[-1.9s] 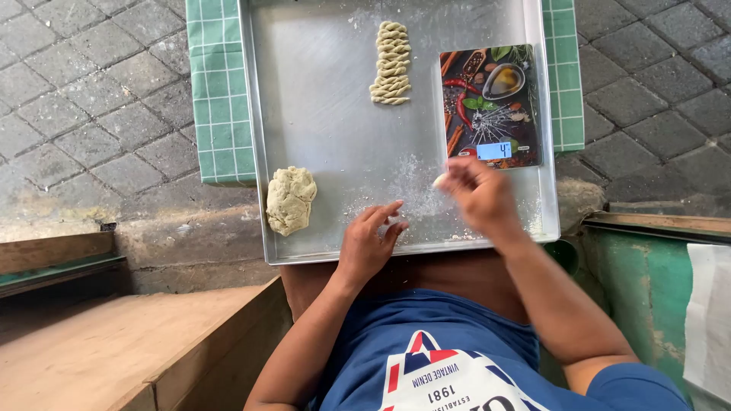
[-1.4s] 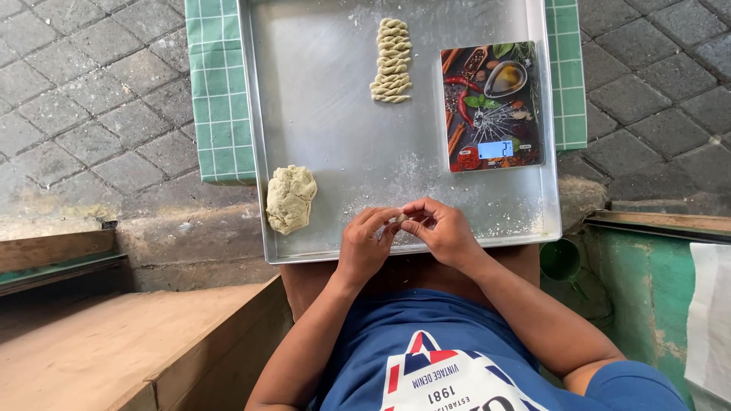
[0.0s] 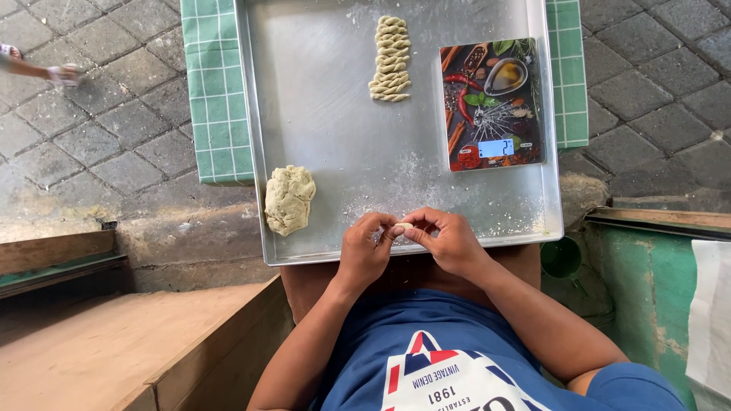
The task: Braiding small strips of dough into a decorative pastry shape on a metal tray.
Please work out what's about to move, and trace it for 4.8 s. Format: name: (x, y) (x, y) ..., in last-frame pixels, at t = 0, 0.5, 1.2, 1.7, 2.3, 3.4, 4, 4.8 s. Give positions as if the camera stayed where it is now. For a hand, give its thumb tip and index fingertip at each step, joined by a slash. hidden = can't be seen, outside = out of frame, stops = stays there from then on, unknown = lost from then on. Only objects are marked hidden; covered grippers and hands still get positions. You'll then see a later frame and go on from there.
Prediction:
right hand: (401, 230)/(400, 222) (404, 223)/(402, 217) (478, 166)/(524, 127) (502, 168)/(548, 131) (493, 175)/(526, 146) (495, 175)/(527, 142) stops

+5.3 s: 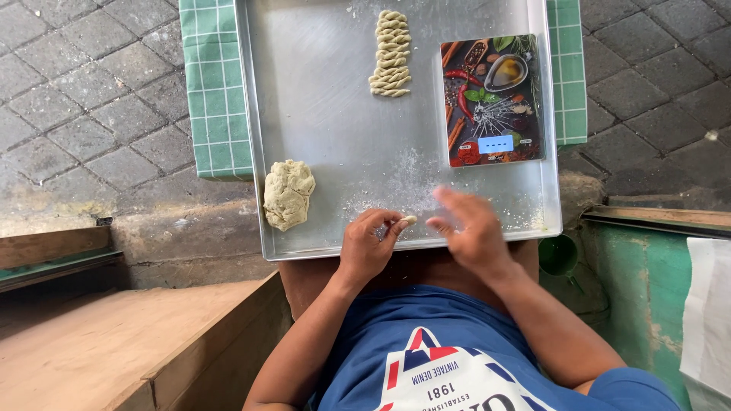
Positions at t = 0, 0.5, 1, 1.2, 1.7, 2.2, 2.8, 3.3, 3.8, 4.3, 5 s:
small piece of dough: (409, 219) (406, 222) (409, 221) (412, 220) (415, 217) (415, 224) (463, 157) (488, 102) stops
right hand: (424, 224)/(433, 195) (409, 228)/(408, 217) (407, 229)/(409, 215) (411, 224)/(411, 213) (413, 221)/(415, 209) (413, 226)/(414, 221) (459, 157)/(463, 155) (531, 105)/(528, 97) (555, 115)/(554, 99) (556, 115)/(555, 99) (466, 163)/(461, 156)

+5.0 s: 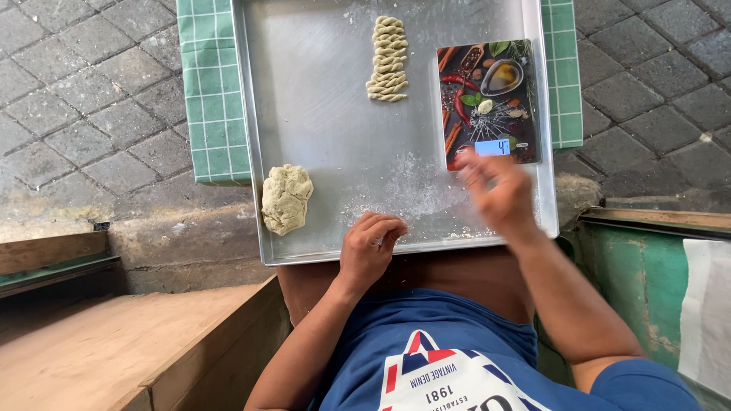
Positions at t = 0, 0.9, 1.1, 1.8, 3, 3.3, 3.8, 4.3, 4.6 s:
small piece of dough: (484, 106) (481, 109) (484, 107) (391, 196) stops
left hand: (405, 227)/(405, 230) (402, 224)/(399, 210) (405, 226)/(403, 215) (395, 197)/(394, 193) (396, 196)/(393, 193) (393, 196)/(387, 185) (394, 195)/(390, 194) (400, 199)/(394, 193) (392, 194)/(388, 191)
right hand: (463, 167)/(458, 160) (478, 113)/(486, 101) (480, 107)/(482, 102) (396, 199)/(405, 189) (393, 197)/(398, 177) (390, 198)/(392, 195) (389, 199)/(391, 194) (397, 194)/(398, 189) (387, 203)/(391, 189)

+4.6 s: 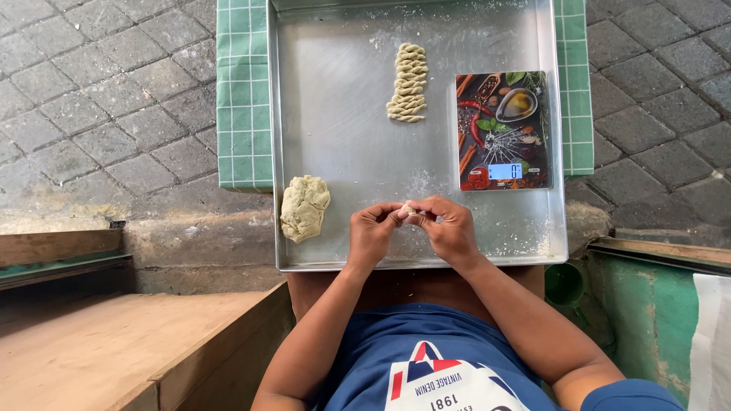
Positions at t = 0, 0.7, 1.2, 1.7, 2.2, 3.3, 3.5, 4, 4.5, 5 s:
left hand: (407, 209)/(403, 205) (417, 214)/(415, 210) (417, 213)/(410, 203) (400, 205)/(400, 211) (414, 215)/(424, 213) (414, 216)/(421, 217) (419, 217)/(419, 219) (412, 211)/(417, 216) stops
right hand: (403, 217)/(407, 203) (415, 214)/(426, 207) (423, 204)/(413, 210) (401, 226)/(407, 194) (415, 213)/(416, 205) (412, 212)/(406, 218) (411, 216)/(394, 210) (402, 226)/(404, 213) (406, 223)/(393, 202) (402, 221)/(399, 208)

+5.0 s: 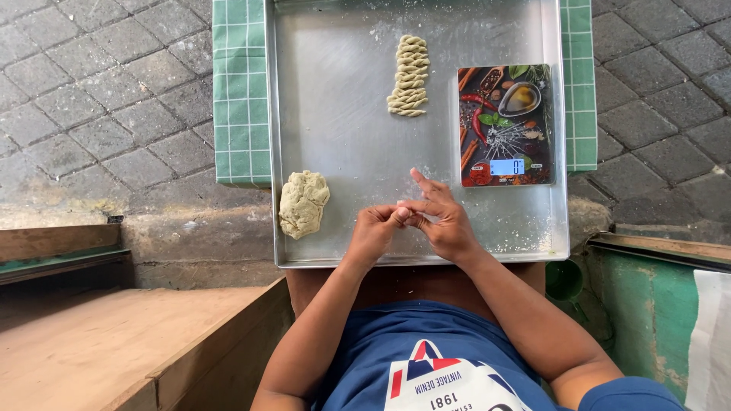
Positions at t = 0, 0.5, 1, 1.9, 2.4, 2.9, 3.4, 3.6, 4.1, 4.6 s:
left hand: (411, 206)/(414, 214) (411, 211)/(416, 213) (411, 211)/(413, 212) (409, 209)/(409, 208) (414, 213)/(415, 206) (402, 208)/(396, 200) (412, 211)/(406, 205) (399, 202)/(399, 201) (384, 181)/(389, 193) (291, 90)/(260, 66)
right hand: (402, 218)/(399, 204) (408, 213)/(399, 207) (402, 223)/(403, 207) (400, 227)/(400, 202) (415, 210)/(414, 205) (403, 217)/(404, 207) (405, 211)/(409, 207) (399, 219)/(403, 201) (410, 205)/(410, 202) (400, 216)/(400, 179)

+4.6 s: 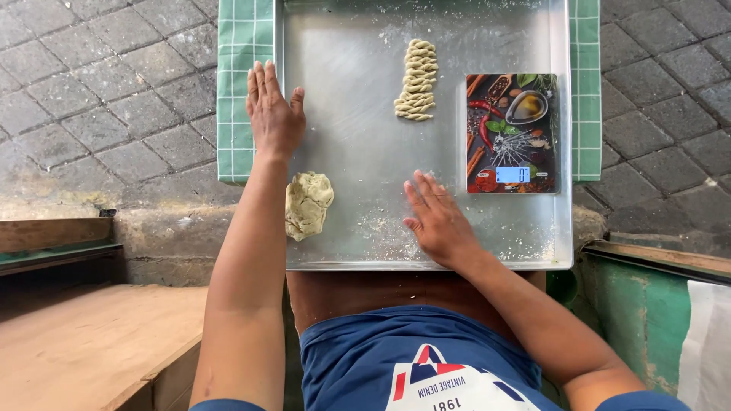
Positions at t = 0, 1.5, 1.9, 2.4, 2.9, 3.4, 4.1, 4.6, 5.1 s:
left hand: (298, 88)/(267, 63) (278, 88)/(272, 71) stops
right hand: (405, 220)/(406, 183) (385, 216)/(383, 170) (357, 195)/(355, 141) (343, 182)/(345, 129) (351, 195)/(349, 139) (371, 227)/(368, 167) (391, 204)/(378, 177) (348, 206)/(345, 146) (346, 193)/(352, 129)

